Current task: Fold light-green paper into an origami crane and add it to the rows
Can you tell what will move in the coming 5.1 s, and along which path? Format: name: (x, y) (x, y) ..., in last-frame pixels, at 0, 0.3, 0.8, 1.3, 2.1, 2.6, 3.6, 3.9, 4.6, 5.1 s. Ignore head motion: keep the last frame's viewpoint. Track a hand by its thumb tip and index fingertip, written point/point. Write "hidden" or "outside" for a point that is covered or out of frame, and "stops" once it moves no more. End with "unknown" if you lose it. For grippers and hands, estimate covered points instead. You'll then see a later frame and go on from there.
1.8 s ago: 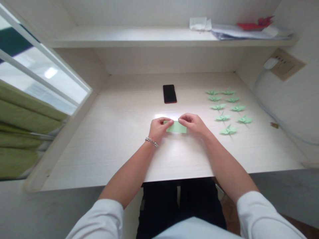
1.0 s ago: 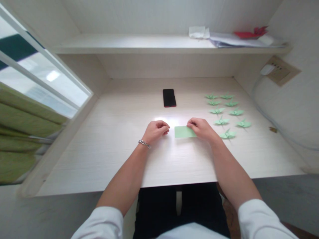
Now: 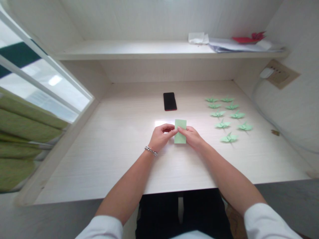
light-green origami paper: (180, 131) (178, 135) (174, 138) stops
right hand: (177, 128)/(174, 132) (179, 130)/(180, 131) (182, 134)/(178, 131) (183, 134)/(179, 130) (179, 134)/(177, 131) (180, 134)/(177, 132) (181, 135)/(178, 131) (181, 136)/(177, 131) (179, 135)/(177, 133) (178, 135)/(177, 132)

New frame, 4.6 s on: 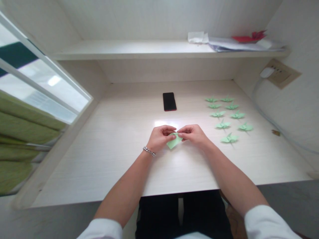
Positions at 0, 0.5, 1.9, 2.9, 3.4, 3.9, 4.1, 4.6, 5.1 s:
right hand: (179, 136)/(177, 133) (178, 136)/(176, 133) (180, 131)/(183, 127) (179, 132)/(179, 132) (178, 133)/(178, 135) (178, 132)/(179, 132) (178, 133)/(178, 134) stops

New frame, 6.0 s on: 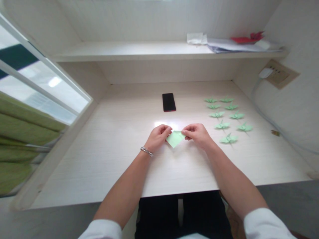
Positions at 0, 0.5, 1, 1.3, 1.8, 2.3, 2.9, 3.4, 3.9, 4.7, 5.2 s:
light-green origami paper: (175, 138) (173, 140) (173, 140) (170, 136) (174, 147) (175, 141) (169, 138) (172, 141) (172, 141) (177, 132) (176, 137)
left hand: (171, 129)/(171, 132) (176, 133)/(175, 136) (175, 134)/(174, 137) (171, 130)/(170, 132) (174, 140)/(175, 142) (176, 135)/(176, 137) (168, 132)/(167, 134) (172, 134)/(172, 136) (173, 135)/(173, 137) (175, 135)/(174, 133) (174, 135)/(175, 132)
right hand: (182, 132)/(182, 132) (178, 133)/(179, 134) (179, 136)/(179, 138) (185, 129)/(184, 130) (183, 138)/(182, 140) (184, 136)/(183, 137) (190, 132)/(188, 133) (184, 134)/(184, 137) (180, 135)/(181, 139) (189, 121)/(183, 128) (181, 135)/(177, 131)

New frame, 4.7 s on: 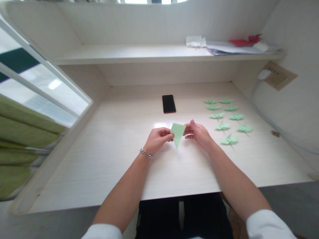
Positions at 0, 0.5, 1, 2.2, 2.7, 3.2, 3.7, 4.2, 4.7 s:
light-green origami paper: (177, 133) (176, 139) (175, 142) (175, 143) (176, 142) stops
right hand: (189, 123)/(183, 129) (181, 136)/(177, 133) (180, 138)/(177, 136) (179, 138)/(178, 133) (180, 135)/(180, 130) (179, 133)/(179, 132) (179, 133)/(179, 132) (180, 133)/(179, 132) (182, 129)/(179, 131)

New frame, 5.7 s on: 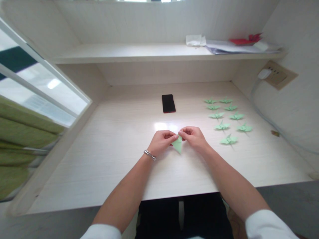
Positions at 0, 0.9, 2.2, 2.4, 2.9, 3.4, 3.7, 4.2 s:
light-green origami paper: (177, 143) (177, 143) (177, 137) (176, 136) (175, 136) (173, 138) stops
left hand: (179, 137)/(178, 139) (179, 137)/(177, 138) (177, 136)/(174, 132) (175, 133)/(172, 130) (172, 130)/(172, 127) (174, 133)/(171, 129) (174, 134)/(173, 130) (173, 135)/(171, 132)
right hand: (179, 133)/(179, 135) (178, 132)/(178, 135) (179, 132)/(180, 130) (179, 132)/(180, 129) (179, 132)/(180, 129) (177, 133)/(178, 133) (177, 135)/(177, 136) (183, 138)/(181, 141)

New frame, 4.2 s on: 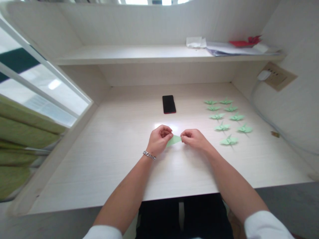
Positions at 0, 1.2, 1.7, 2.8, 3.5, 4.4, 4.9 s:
light-green origami paper: (173, 140) (170, 136) (173, 142) (177, 133) (177, 132) (180, 133) (181, 135)
left hand: (174, 135)/(171, 132) (169, 131)/(166, 128) (175, 137)/(176, 136) (172, 131)/(172, 127) (179, 140)/(177, 129) (174, 130)/(175, 130) (176, 133)/(175, 131)
right hand: (183, 138)/(181, 142) (188, 136)/(186, 138) (181, 137)/(180, 138) (179, 135)/(176, 132) stops

